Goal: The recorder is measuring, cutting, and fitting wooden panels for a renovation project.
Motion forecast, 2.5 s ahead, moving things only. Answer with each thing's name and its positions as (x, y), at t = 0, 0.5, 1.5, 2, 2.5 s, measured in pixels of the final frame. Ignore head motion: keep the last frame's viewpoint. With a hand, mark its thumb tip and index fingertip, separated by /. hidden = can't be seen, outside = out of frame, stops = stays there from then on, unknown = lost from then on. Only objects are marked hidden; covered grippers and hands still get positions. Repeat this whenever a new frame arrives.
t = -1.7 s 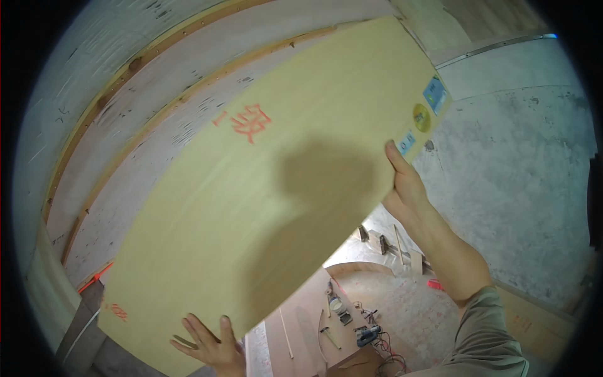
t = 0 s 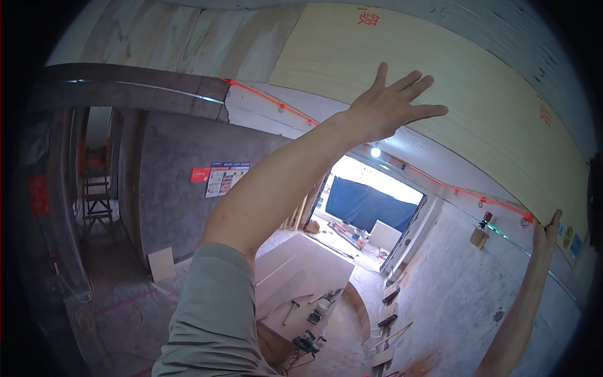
long pale plywood panel with red markings and stickers: (462, 92) (459, 98) (526, 146) (532, 146) (462, 84)
left hand: (394, 104)/(438, 108) (393, 101)/(437, 105) (448, 118)/(480, 117) (455, 120)/(483, 119) (459, 125)/(495, 114)
right hand: (558, 210)/(552, 200) (538, 210)/(550, 203) (563, 231)/(561, 245) (568, 243)/(570, 255) unknown

